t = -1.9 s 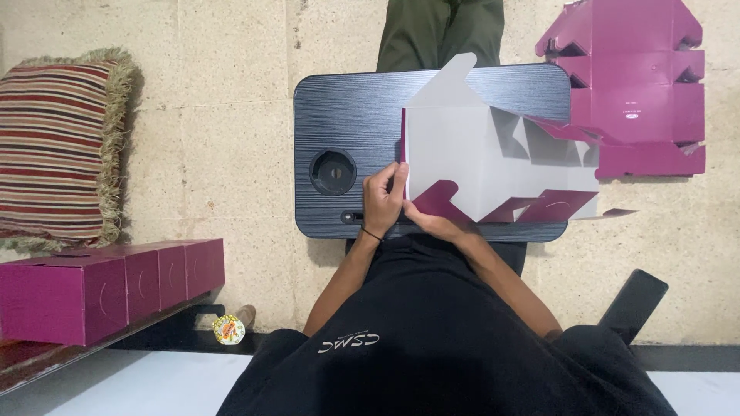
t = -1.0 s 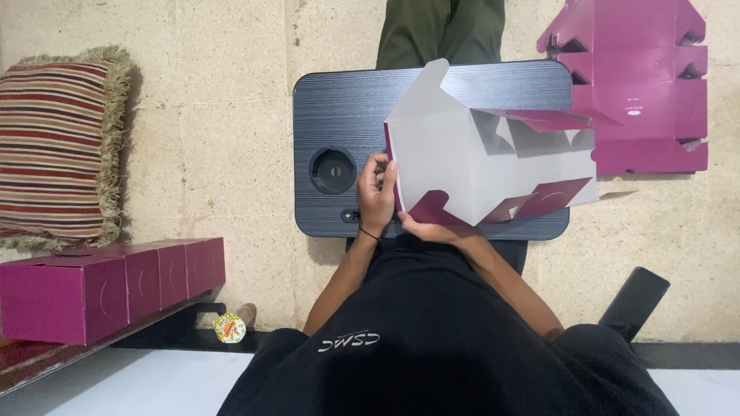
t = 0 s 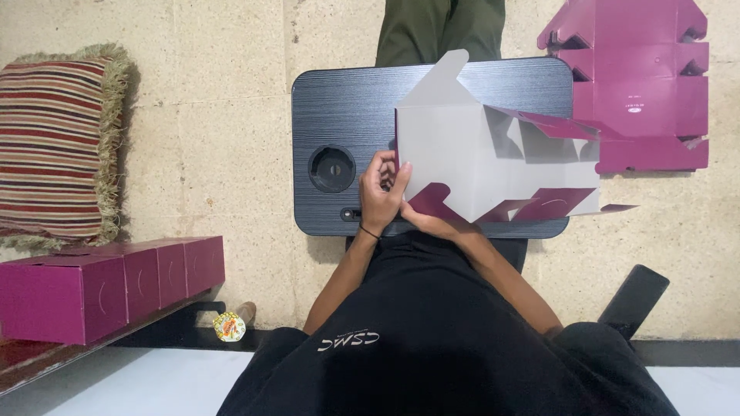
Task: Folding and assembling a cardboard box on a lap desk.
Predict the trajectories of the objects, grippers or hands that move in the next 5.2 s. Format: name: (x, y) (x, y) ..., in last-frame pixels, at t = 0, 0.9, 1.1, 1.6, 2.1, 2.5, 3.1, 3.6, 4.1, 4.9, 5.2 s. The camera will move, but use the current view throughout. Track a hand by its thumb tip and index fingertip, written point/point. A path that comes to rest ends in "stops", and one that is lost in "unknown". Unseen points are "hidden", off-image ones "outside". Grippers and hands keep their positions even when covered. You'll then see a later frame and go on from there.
magenta cardboard box with white interior: (488, 158) (405, 126) (399, 119) (373, 135) (358, 130) (378, 126) (389, 152) (411, 163) (383, 174) (366, 195) (365, 197)
left hand: (404, 166)/(400, 160) (342, 170)/(342, 173) (352, 175)/(346, 181) (399, 220)/(383, 193) (415, 194)/(418, 194) (424, 221)/(407, 185) (405, 199)/(401, 184) (445, 220)/(409, 178) (429, 213)/(420, 193) (412, 221)/(414, 210) (417, 225)/(422, 212)
right hand: (422, 197)/(439, 189) (402, 211)/(419, 215) (414, 200)/(428, 209) (440, 171)/(445, 168) (419, 187)/(421, 187) (435, 180)/(435, 180) (439, 176)/(436, 177) (452, 170)/(453, 155) (448, 179)/(447, 165) (413, 226)/(417, 216) (427, 205)/(423, 220)

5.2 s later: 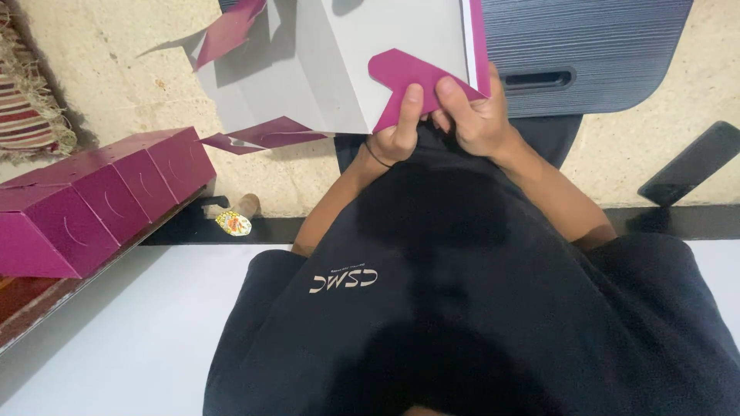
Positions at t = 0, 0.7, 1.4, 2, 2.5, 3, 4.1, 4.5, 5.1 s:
magenta cardboard box with white interior: (343, 67) (343, 62) (333, 25) (329, 17) (332, 10) outside outside outside outside
left hand: (426, 99)/(434, 76) (406, 102)/(445, 118) (417, 70)/(396, 40) (431, 45)/(423, 25) (403, 32)/(430, 71) (381, 51)/(423, 72) (328, 52)/(363, 21) (287, 54)/outside (394, 66)/outside
right hand: (440, 80)/(434, 101) (455, 70)/(442, 118) (434, 72)/(442, 94) (430, 37)/(431, 85) (438, 39)/(431, 94) (447, 36)/(440, 91) outside outside outside

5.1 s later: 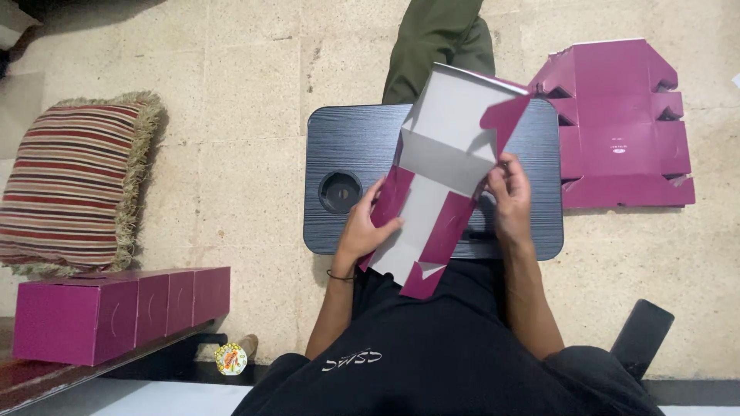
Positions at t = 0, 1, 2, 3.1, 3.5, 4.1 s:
magenta cardboard box with white interior: (442, 179) (409, 159) (410, 170) (388, 173) (386, 172) (388, 163)
left hand: (401, 223)/(384, 177) (438, 285)/(455, 257) (476, 145)/(470, 139) (442, 121)/(434, 112) (439, 140)/(437, 101) (452, 138)/(454, 109)
right hand: (492, 173)/(492, 157) (482, 187)/(486, 175) (468, 225)/(498, 159) (477, 243)/(442, 197) (426, 269)/(425, 211) (458, 173)/(454, 139)

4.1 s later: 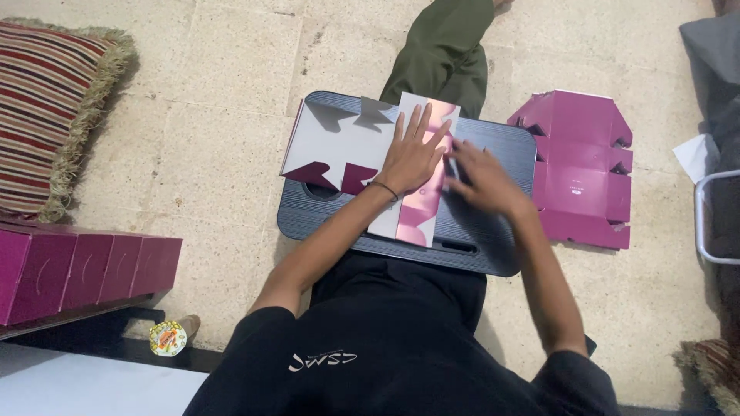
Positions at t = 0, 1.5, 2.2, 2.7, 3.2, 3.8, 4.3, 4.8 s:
left hand: (445, 148)/(452, 121) (442, 136)/(444, 120) stops
right hand: (445, 182)/(447, 149) (451, 132)/(454, 133) (447, 134)/(455, 132) (446, 135)/(456, 133) (445, 144)/(453, 131) (434, 192)/(453, 117) (436, 191)/(457, 129) (443, 133)/(457, 132)

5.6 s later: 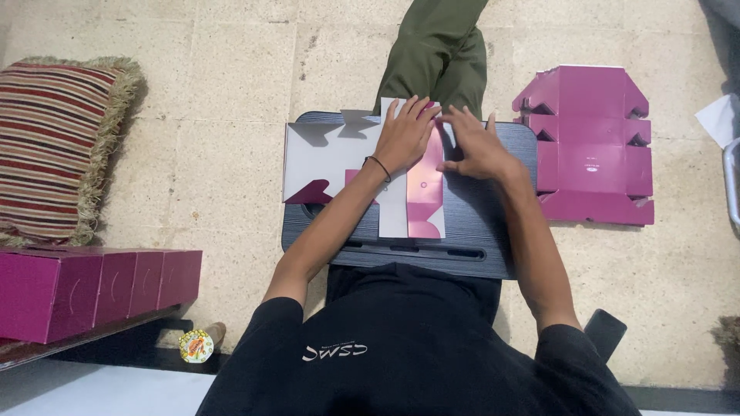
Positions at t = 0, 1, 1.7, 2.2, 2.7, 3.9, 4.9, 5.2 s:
left hand: (433, 122)/(441, 109) (433, 123)/(442, 109) (430, 123)/(439, 109) (429, 125)/(440, 110) (430, 125)/(441, 110) (425, 120)/(433, 97) (386, 205)/(385, 184) (359, 212)/(371, 194)
right hand: (440, 171)/(440, 118) (440, 134)/(447, 111) (441, 181)/(433, 121) (433, 222)/(430, 127) (436, 198)/(434, 120) (429, 129)/(434, 121) (400, 154)/(416, 116) (397, 154)/(415, 115)

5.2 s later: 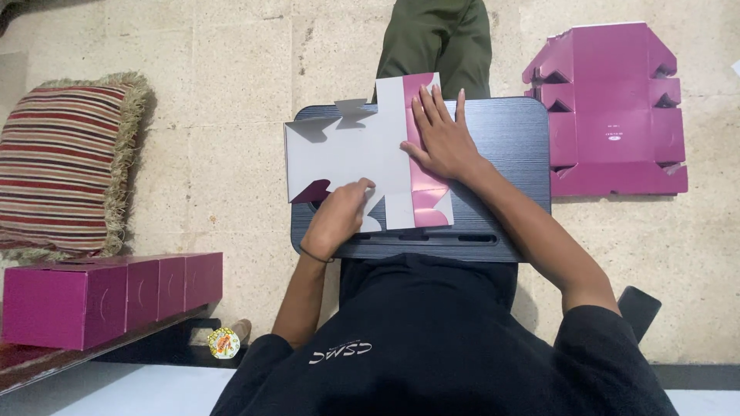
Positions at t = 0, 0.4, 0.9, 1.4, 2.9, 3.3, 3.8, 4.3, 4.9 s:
magenta cardboard box with white interior: (377, 154) (379, 158) (379, 160) (394, 154) (388, 162) (380, 165) stops
left hand: (363, 205)/(373, 186) (365, 217)/(369, 140) (373, 221)/(370, 123) (395, 221)/(378, 126) (349, 129)/(402, 126) (401, 198)/(418, 155) (409, 289)/(416, 217) (377, 231)/(397, 198) (364, 212)/(349, 123)
right hand: (397, 143)/(412, 100) (399, 147)/(440, 105) (424, 155)/(452, 126) (433, 154)/(460, 135) (393, 159)/(395, 148) (393, 159)/(386, 131) (385, 167)/(383, 136) (381, 172)/(381, 137) (377, 184)/(381, 141)

